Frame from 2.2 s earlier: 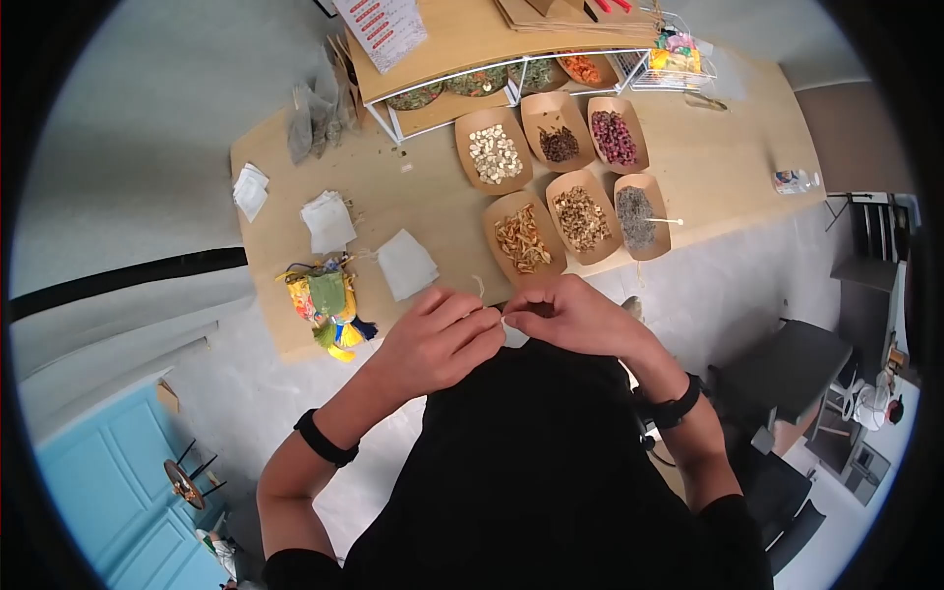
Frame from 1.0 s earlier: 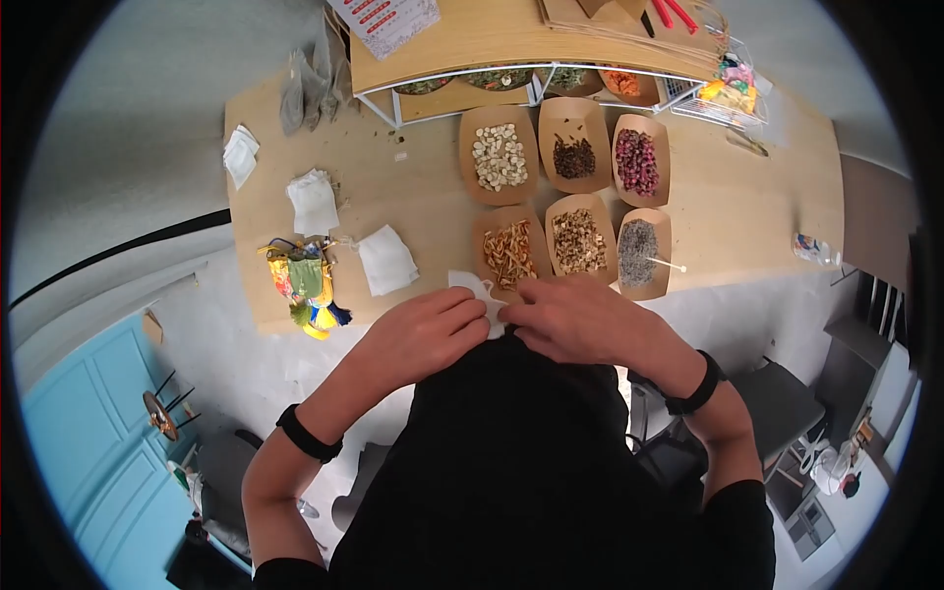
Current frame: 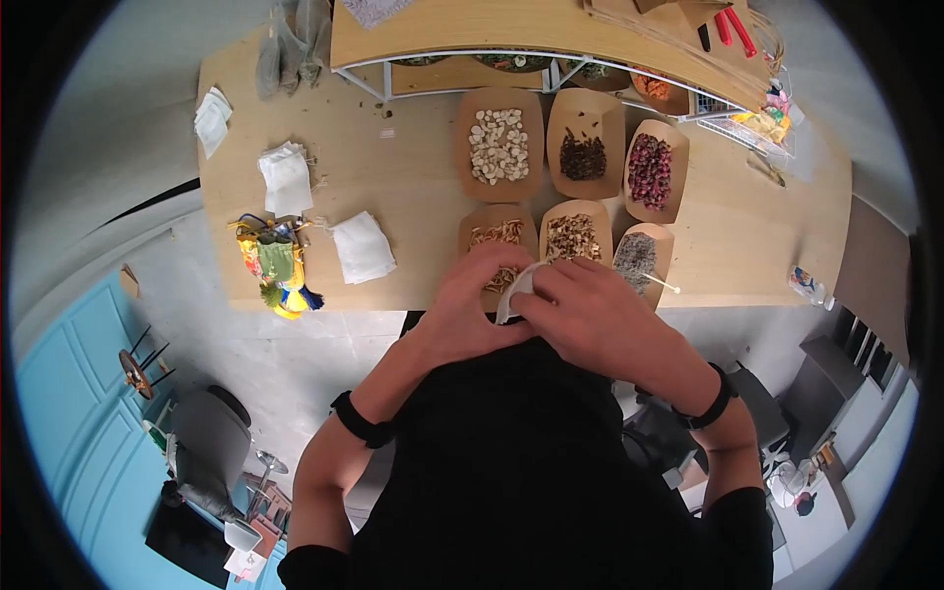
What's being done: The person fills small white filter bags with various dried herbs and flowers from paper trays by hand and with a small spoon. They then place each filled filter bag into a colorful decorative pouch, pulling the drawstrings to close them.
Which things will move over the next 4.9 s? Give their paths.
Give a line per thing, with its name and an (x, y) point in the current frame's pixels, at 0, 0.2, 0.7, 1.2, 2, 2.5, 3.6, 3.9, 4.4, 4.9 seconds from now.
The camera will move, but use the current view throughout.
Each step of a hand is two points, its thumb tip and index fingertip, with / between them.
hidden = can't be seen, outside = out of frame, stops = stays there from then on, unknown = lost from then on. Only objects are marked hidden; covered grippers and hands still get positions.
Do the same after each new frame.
white filter bag: (515, 295) (510, 299) (501, 295) (494, 303) (479, 270) (489, 273) (456, 208) (478, 185) (497, 190) (495, 193)
left hand: (522, 329)/(531, 250) (541, 342)/(540, 264) (518, 325)/(513, 280) (510, 330)/(512, 285) (493, 289)/(494, 248) (502, 290)/(501, 258) (461, 213)/(451, 195) (481, 194)/(469, 171) (512, 204)/(501, 172) (513, 206)/(502, 176)
right hand: (544, 321)/(536, 310) (540, 331)/(532, 316) (538, 319)/(530, 305) (515, 333)/(506, 312) (498, 307)/(479, 282) (511, 301)/(491, 271) (505, 154)/(504, 141) (514, 156)/(515, 139) (511, 195)/(499, 179) (510, 195)/(497, 182)

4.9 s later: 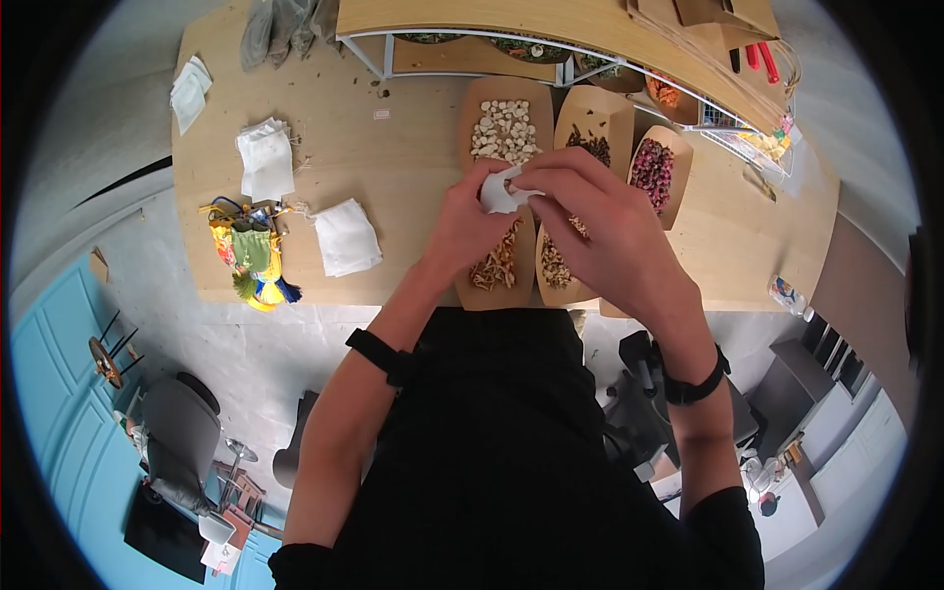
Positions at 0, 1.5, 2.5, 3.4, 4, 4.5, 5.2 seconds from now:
white filter bag: (503, 190) (505, 172) (514, 179) (514, 187) (491, 224) (469, 227) (460, 221)
left hand: (522, 206)/(512, 172) (507, 189)/(501, 156) (524, 202)/(519, 162) (529, 211)/(526, 169) (508, 241)/(515, 205) (486, 237)/(480, 212) (473, 223)/(470, 201)
right hand: (543, 203)/(531, 187) (529, 158)/(530, 143) (533, 191)/(531, 164) (535, 207)/(532, 169) (526, 253)/(502, 232) (531, 164)/(523, 137) (509, 150)/(508, 136)

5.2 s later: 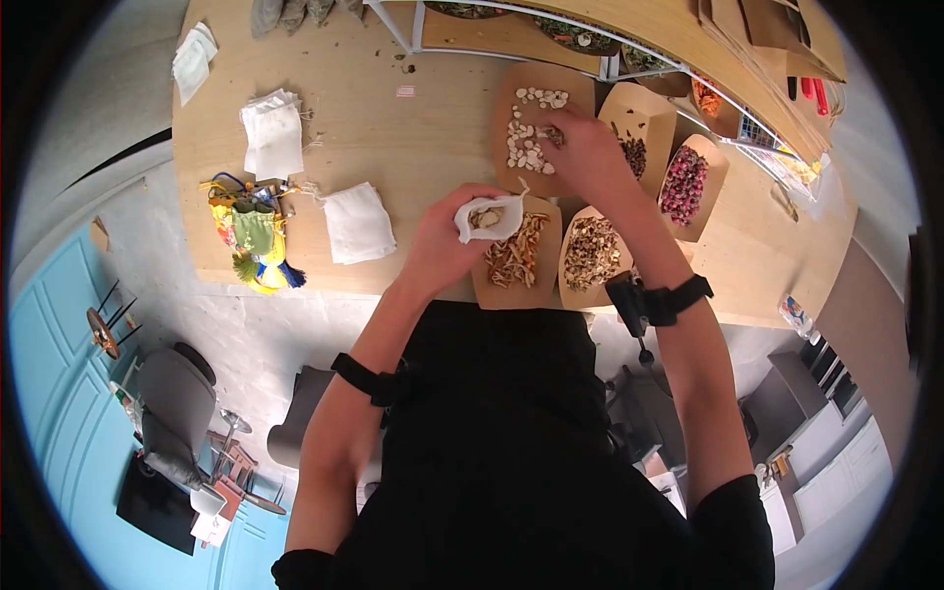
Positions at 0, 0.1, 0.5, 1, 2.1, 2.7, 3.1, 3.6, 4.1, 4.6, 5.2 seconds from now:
white filter bag: (488, 218) (496, 209) (529, 186) (541, 191) (505, 199) (530, 199) (533, 202) (511, 209) (482, 220) stops
left hand: (502, 222)/(500, 197) (508, 216)/(507, 190) (535, 204)/(542, 169) (548, 213)/(559, 174) (506, 213)/(520, 179) (544, 216)/(555, 174) (544, 221)/(557, 180) (535, 217)/(537, 177) (497, 230)/(504, 188) (494, 230)/(492, 197) (486, 234)/(495, 197)
right hand: (546, 144)/(545, 129) (560, 143)/(557, 129) (585, 211)/(578, 175) (587, 216)/(580, 187) (585, 154)/(585, 145) (583, 236)/(571, 205) (628, 192)/(619, 171) (547, 150)/(542, 123) (541, 144)/(540, 134) (522, 161)/(522, 141) (538, 164)/(534, 144)

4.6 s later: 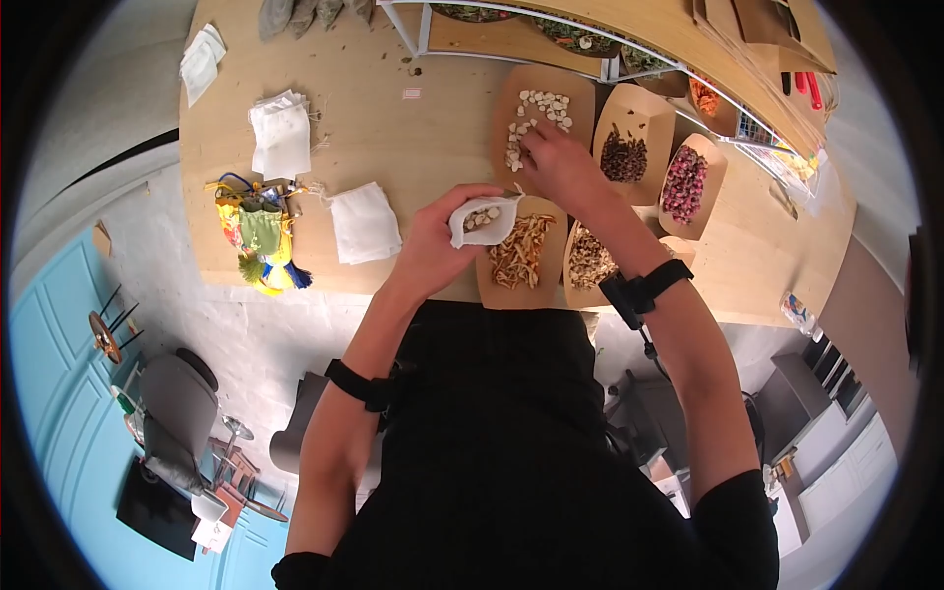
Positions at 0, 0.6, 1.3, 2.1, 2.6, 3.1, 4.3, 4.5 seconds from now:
white filter bag: (482, 221) (483, 219) (507, 206) (551, 243) (589, 345) (501, 484) (666, 475) (620, 484)
left hand: (501, 226)/(499, 193) (493, 230)/(501, 194) (517, 214)/(522, 182) (565, 273)/(585, 227) (576, 348)/(593, 312) (477, 460)/(527, 455) (692, 441)/(673, 450) (657, 445)/(634, 454)
right hand: (526, 161)/(526, 141) (543, 164)/(538, 145) (577, 162)/(577, 143) (606, 263)/(610, 220) (642, 338)/(647, 332) (597, 499)/(576, 495) (765, 410)/(734, 435) (735, 414)/(708, 441)

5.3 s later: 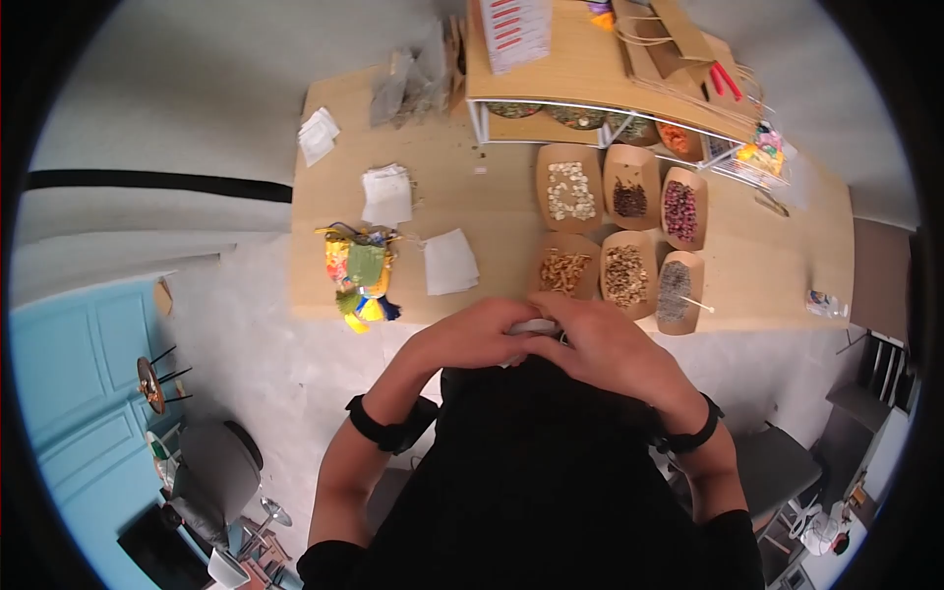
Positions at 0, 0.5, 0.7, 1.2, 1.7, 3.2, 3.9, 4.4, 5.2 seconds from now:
white filter bag: (531, 330) (527, 320) (621, 297) (684, 301) (659, 306) (652, 315) (645, 334) (653, 376) (648, 389)
green drawstring pouch: (366, 264) (366, 264) (366, 264) (366, 264) (368, 263) (608, 343) (605, 347) (608, 384) (620, 378)
left hand: (548, 340)/(543, 344) (515, 311)/(516, 312) (518, 285)/(502, 284) (532, 291)/(529, 292) (390, 278)/(344, 251) (613, 357)/(609, 303) (605, 369)/(605, 317) (606, 421)/(612, 405) (628, 399)/(641, 352)
right hand: (531, 342)/(529, 303) (547, 334)/(563, 329) (618, 317)/(637, 314) (693, 311)/(705, 314) (660, 312)/(670, 318) (662, 331)/(669, 328) (641, 350)/(645, 342) (648, 383)/(649, 368) (674, 421)/(676, 392)

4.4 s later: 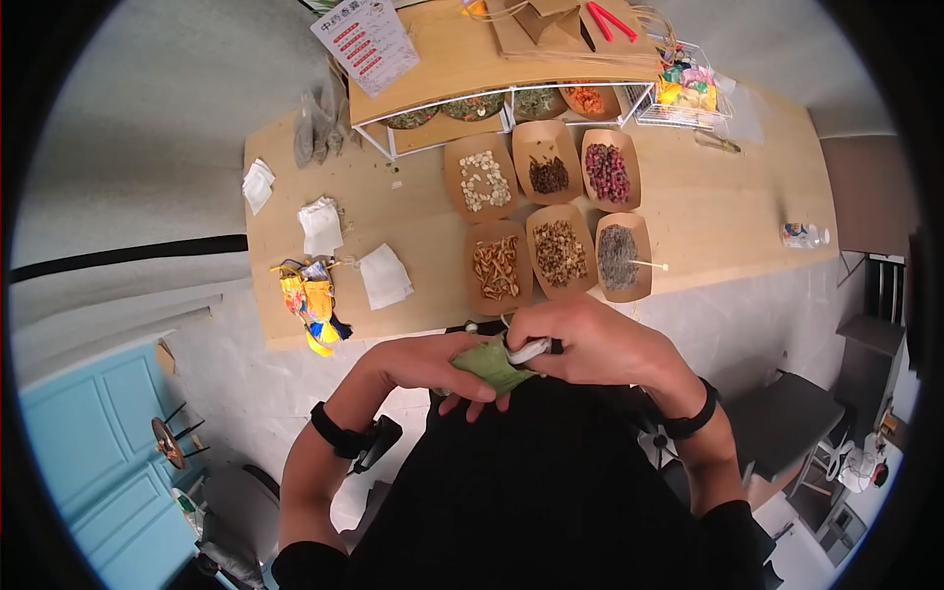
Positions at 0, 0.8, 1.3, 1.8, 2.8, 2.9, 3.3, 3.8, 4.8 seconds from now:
green drawstring pouch: (494, 364) (509, 357) (524, 356) (537, 371) (525, 357) (530, 355) (542, 357) (559, 340) (627, 355)
left hand: (489, 402)/(513, 386) (524, 378)/(530, 326) (533, 387)/(545, 339) (541, 388)/(555, 345) (535, 379)/(541, 325) (534, 379)/(540, 323) (552, 385)/(562, 328) (551, 321)/(567, 319) (635, 305)/(637, 346)
right hand: (527, 358)/(521, 341) (553, 396)/(543, 364) (580, 432)/(551, 360) (565, 423)/(538, 376) (582, 375)/(551, 360) (605, 378)/(570, 338) (576, 405)/(553, 367) (594, 359)/(615, 336) (640, 271)/(647, 307)

